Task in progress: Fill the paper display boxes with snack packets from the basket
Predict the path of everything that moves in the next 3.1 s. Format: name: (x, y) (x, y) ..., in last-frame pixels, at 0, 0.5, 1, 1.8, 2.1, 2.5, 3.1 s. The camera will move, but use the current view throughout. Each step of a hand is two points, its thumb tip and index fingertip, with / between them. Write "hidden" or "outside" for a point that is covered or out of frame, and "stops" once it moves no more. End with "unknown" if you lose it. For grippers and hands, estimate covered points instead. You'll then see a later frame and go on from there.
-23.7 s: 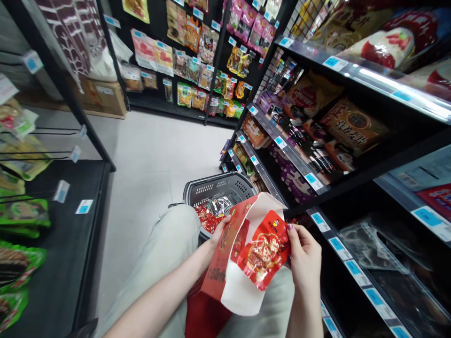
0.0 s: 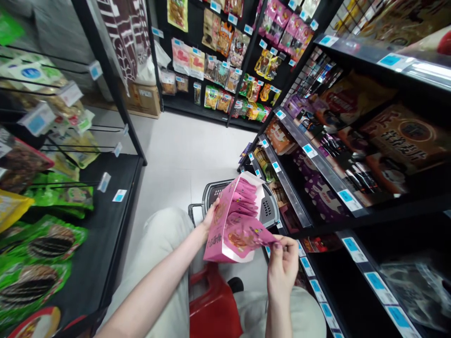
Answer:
pink snack packet: (247, 235) (313, 303) (305, 297) (310, 299) (311, 301) (269, 260) hidden
right hand: (278, 241)/(278, 245) (285, 254)/(297, 251) (275, 251)/(287, 260) (279, 253)/(287, 259) (284, 255)/(293, 259) (287, 249)/(288, 253) (264, 235)/(263, 233)

